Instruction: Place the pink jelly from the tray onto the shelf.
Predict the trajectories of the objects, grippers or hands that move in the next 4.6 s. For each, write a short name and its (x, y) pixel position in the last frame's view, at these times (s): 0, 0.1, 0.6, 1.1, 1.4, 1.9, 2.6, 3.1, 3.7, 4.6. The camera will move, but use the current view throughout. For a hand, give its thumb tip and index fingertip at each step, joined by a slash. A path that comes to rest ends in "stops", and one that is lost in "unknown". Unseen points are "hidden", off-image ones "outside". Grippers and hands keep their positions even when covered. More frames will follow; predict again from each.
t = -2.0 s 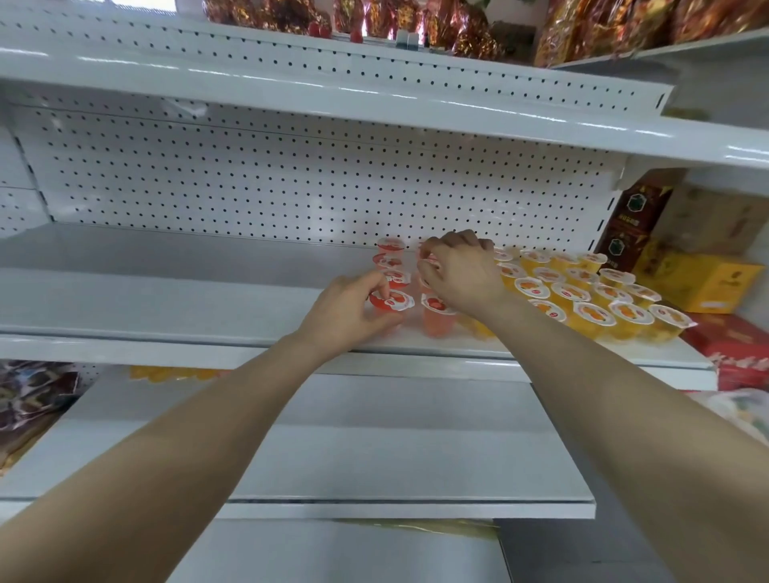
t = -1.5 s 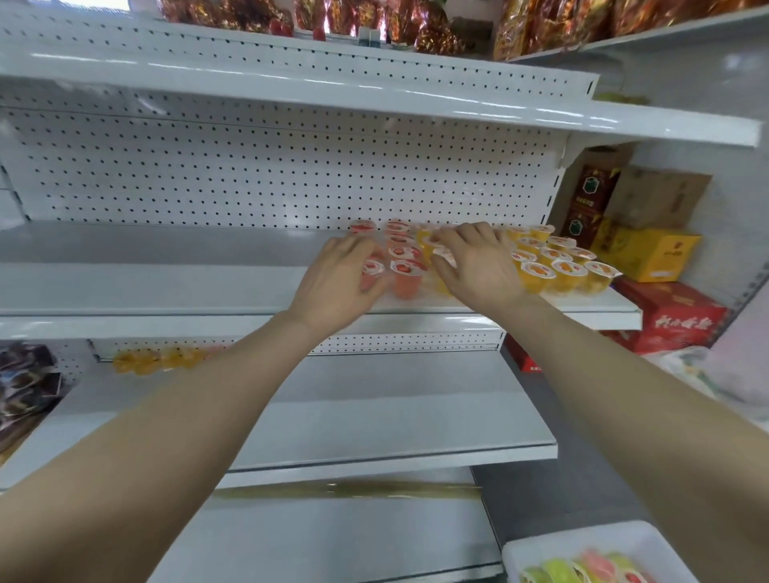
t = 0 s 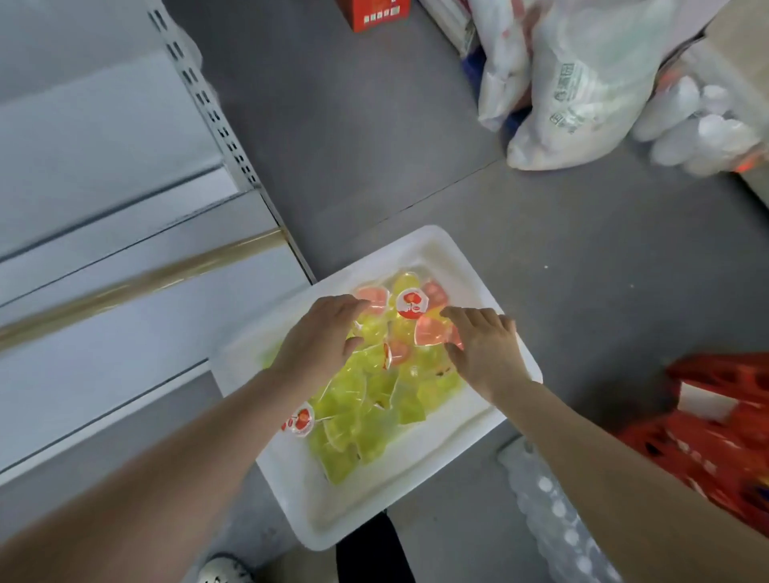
pink jelly cup: (373, 299) (373, 299) (380, 314) (350, 340) (294, 386) outside hidden hidden hidden hidden
pink jelly cup: (434, 331) (434, 331) (427, 332) (423, 335) (403, 335) outside hidden hidden hidden hidden
left hand: (360, 339)/(370, 302) (364, 337)/(379, 302) (369, 324)/(374, 285) (345, 359)/(343, 309) (293, 404)/(288, 350) outside unknown
right hand: (449, 352)/(445, 318) (441, 352)/(438, 319) (429, 353)/(437, 317) (423, 356)/(431, 319) (400, 355)/(409, 314) outside unknown

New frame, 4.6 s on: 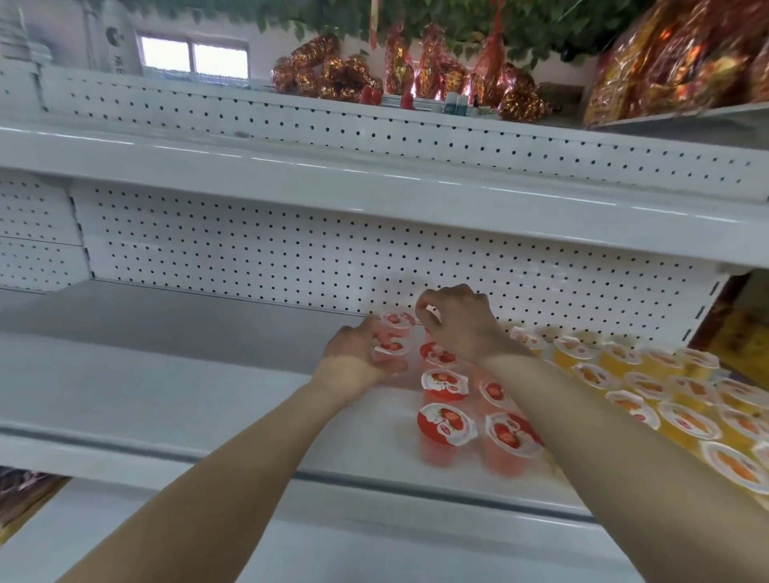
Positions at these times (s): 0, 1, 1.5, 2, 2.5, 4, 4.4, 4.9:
left hand: (406, 364)/(385, 338) outside/(553, 557) outside outside outside outside outside outside
right hand: (425, 307)/(422, 310) outside/(712, 569) outside outside outside outside outside outside

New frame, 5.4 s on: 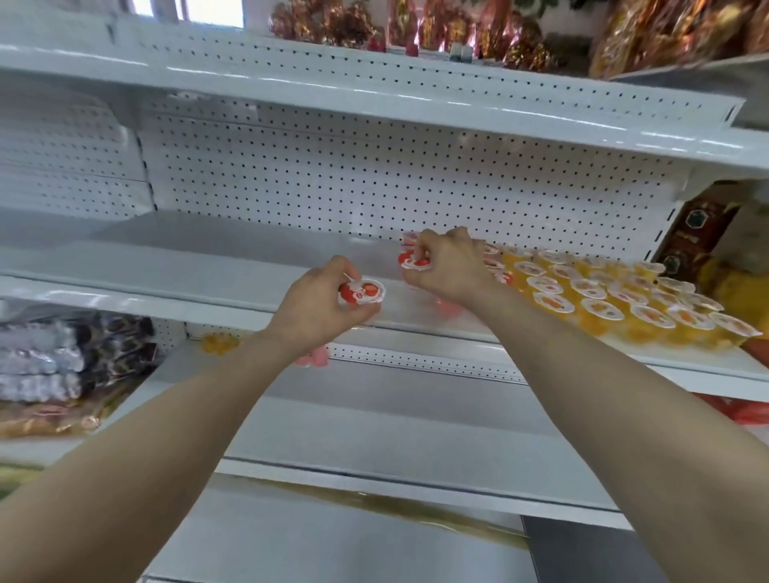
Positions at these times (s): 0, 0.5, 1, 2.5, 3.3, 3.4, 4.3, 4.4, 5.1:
pink jelly cup: (362, 293) (383, 286) (414, 288) hidden hidden hidden hidden hidden hidden
left hand: (378, 305)/(357, 279) (397, 296)/(377, 278) (433, 297)/(407, 284) outside outside outside outside outside outside
right hand: (405, 270)/(420, 260) (401, 262)/(420, 271) (456, 250)/(459, 251) outside outside outside outside outside outside

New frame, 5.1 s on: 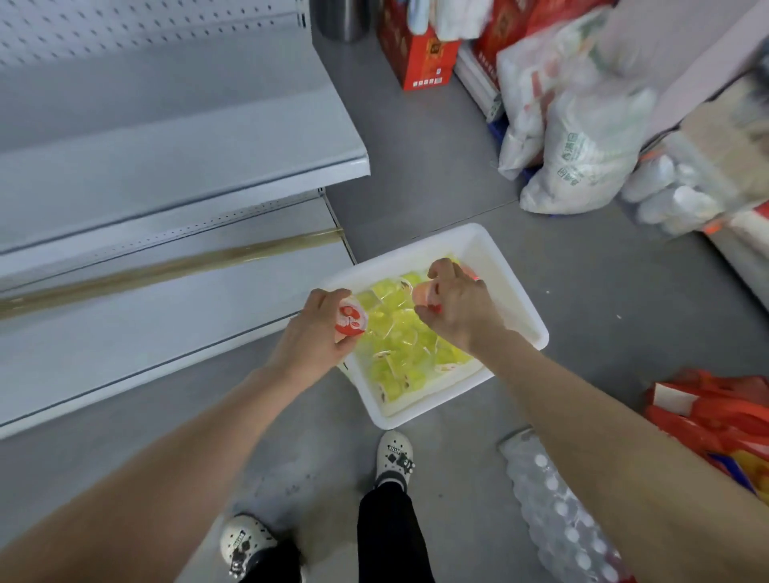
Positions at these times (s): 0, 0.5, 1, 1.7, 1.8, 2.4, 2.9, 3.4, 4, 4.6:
pink jelly cup: (350, 320) outside hidden hidden hidden hidden hidden hidden hidden hidden
pink jelly cup: (427, 296) (37, 205) hidden hidden hidden hidden outside stops
left hand: (357, 335)/(347, 295) outside unknown
right hand: (420, 306)/(433, 278) outside/(7, 158) unknown

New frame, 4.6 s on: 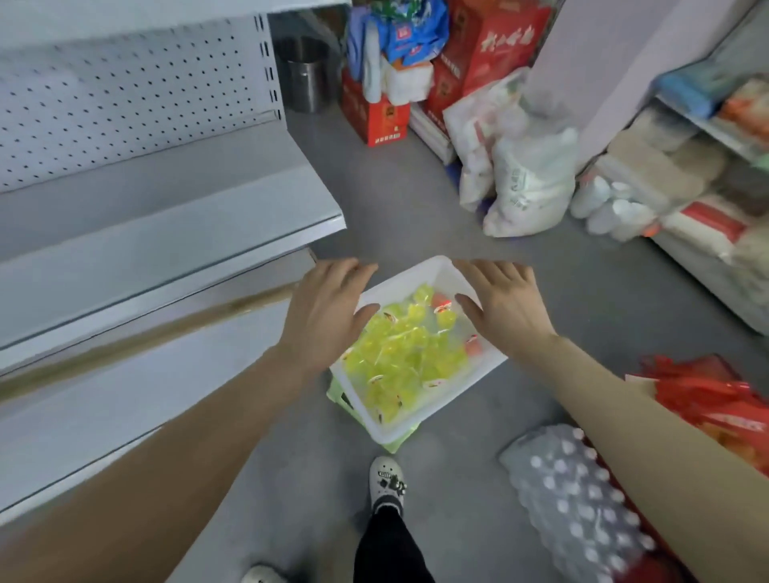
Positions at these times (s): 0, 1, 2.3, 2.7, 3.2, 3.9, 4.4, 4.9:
pink jelly cup: (441, 303) (445, 296) (407, 320) (385, 328) (266, 366) outside hidden hidden
pink jelly cup: (473, 346) hidden (458, 339) (441, 322) (339, 318) outside hidden outside
left hand: (373, 307)/(367, 268) (430, 313)/(444, 299) (409, 317)/(409, 314) (390, 346)/(381, 320) (291, 386)/(267, 355) outside unknown
right hand: (461, 294)/(461, 266) (470, 346)/(459, 335) (457, 345)/(457, 333) (439, 333)/(439, 322) (327, 339)/(347, 316) outside unknown

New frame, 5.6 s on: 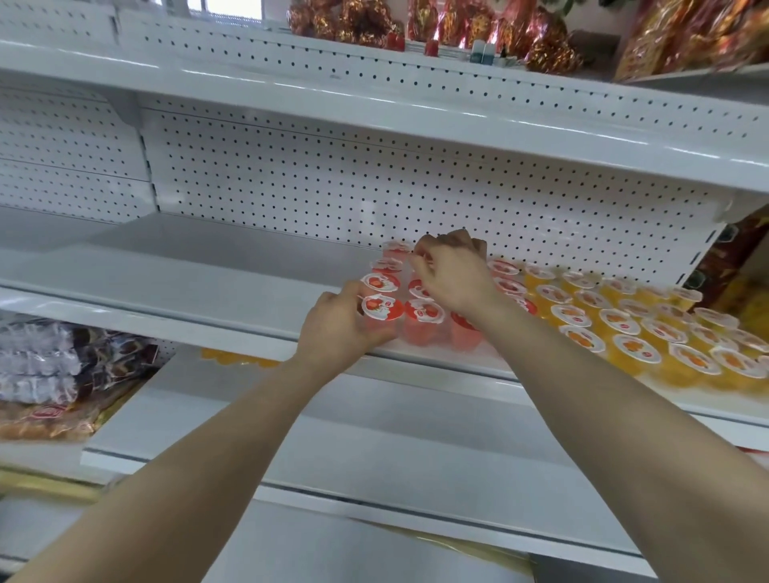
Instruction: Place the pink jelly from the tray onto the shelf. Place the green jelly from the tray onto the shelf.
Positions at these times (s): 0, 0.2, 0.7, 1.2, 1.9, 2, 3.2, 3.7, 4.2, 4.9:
green jelly cup: hidden hidden hidden hidden hidden hidden outside outside (249, 502) (278, 274)
green jelly cup: hidden hidden hidden hidden hidden hidden outside outside (358, 469) (335, 246)
left hand: (399, 328)/(371, 295) (401, 329)/(366, 293) (446, 413)/(435, 360) outside outside outside outside outside (260, 536)/(254, 484) (287, 288)/(275, 268)
right hand: (418, 253)/(421, 257) (424, 263)/(429, 257) (503, 396)/(508, 363) outside outside outside outside outside (338, 492)/(363, 455) (323, 250)/(341, 237)

